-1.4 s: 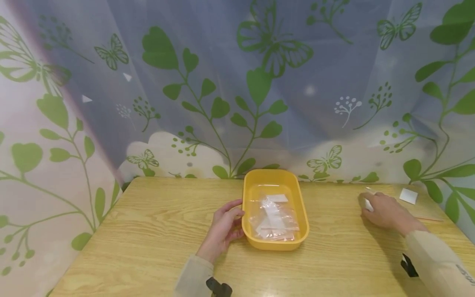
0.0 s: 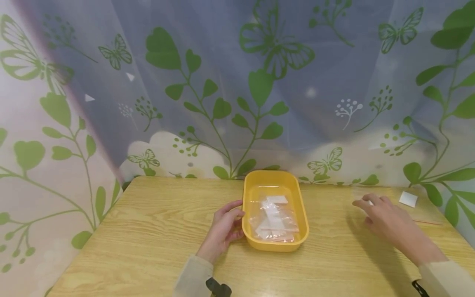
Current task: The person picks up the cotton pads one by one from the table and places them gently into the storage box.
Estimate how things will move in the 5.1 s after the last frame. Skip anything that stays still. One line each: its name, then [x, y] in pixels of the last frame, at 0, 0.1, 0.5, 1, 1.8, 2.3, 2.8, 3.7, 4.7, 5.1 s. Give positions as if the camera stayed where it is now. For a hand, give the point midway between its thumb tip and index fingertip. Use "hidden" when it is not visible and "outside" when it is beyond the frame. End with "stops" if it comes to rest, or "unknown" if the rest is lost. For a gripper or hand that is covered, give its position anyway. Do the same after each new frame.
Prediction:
cotton pad in clear bag: [369, 203] [368, 203] [358, 204] [343, 202] [313, 199] [296, 196] [284, 196] [272, 212] [273, 216] [273, 216]
right hand: [353, 209] [352, 209] [342, 207] [328, 202] [303, 196] [288, 195] [276, 193] [272, 194] [299, 191] [313, 192]

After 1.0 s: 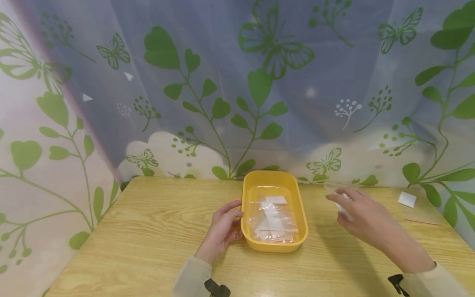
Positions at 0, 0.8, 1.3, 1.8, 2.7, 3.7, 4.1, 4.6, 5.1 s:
cotton pad in clear bag: [342, 203] [312, 200] [296, 197] [284, 197] [271, 212] [272, 216] stops
right hand: [328, 202] [302, 196] [288, 195] [275, 194] [272, 194] [299, 191] [312, 192] [330, 194] [345, 191]

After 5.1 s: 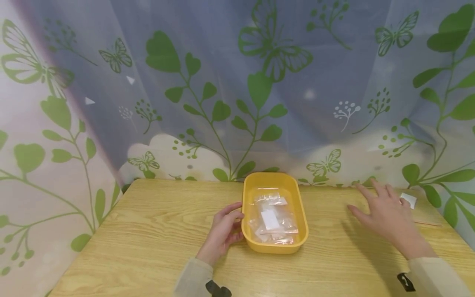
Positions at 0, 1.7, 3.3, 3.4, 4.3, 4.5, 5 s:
cotton pad in clear bag: [413, 205] [408, 197] hidden [402, 217] [387, 213] [382, 213] [367, 207]
right hand: [345, 192] [378, 197] unknown

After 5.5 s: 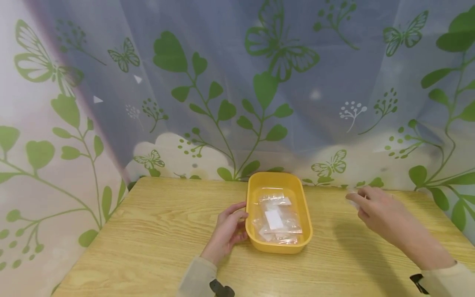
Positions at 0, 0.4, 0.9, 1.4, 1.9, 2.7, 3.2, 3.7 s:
cotton pad in clear bag: [355, 202] [339, 196] [315, 194] [293, 199] [281, 202] [279, 211] [274, 214] [277, 217]
right hand: [347, 201] [331, 197] [309, 194] [291, 198] [280, 203] [280, 215] [273, 217] [294, 211]

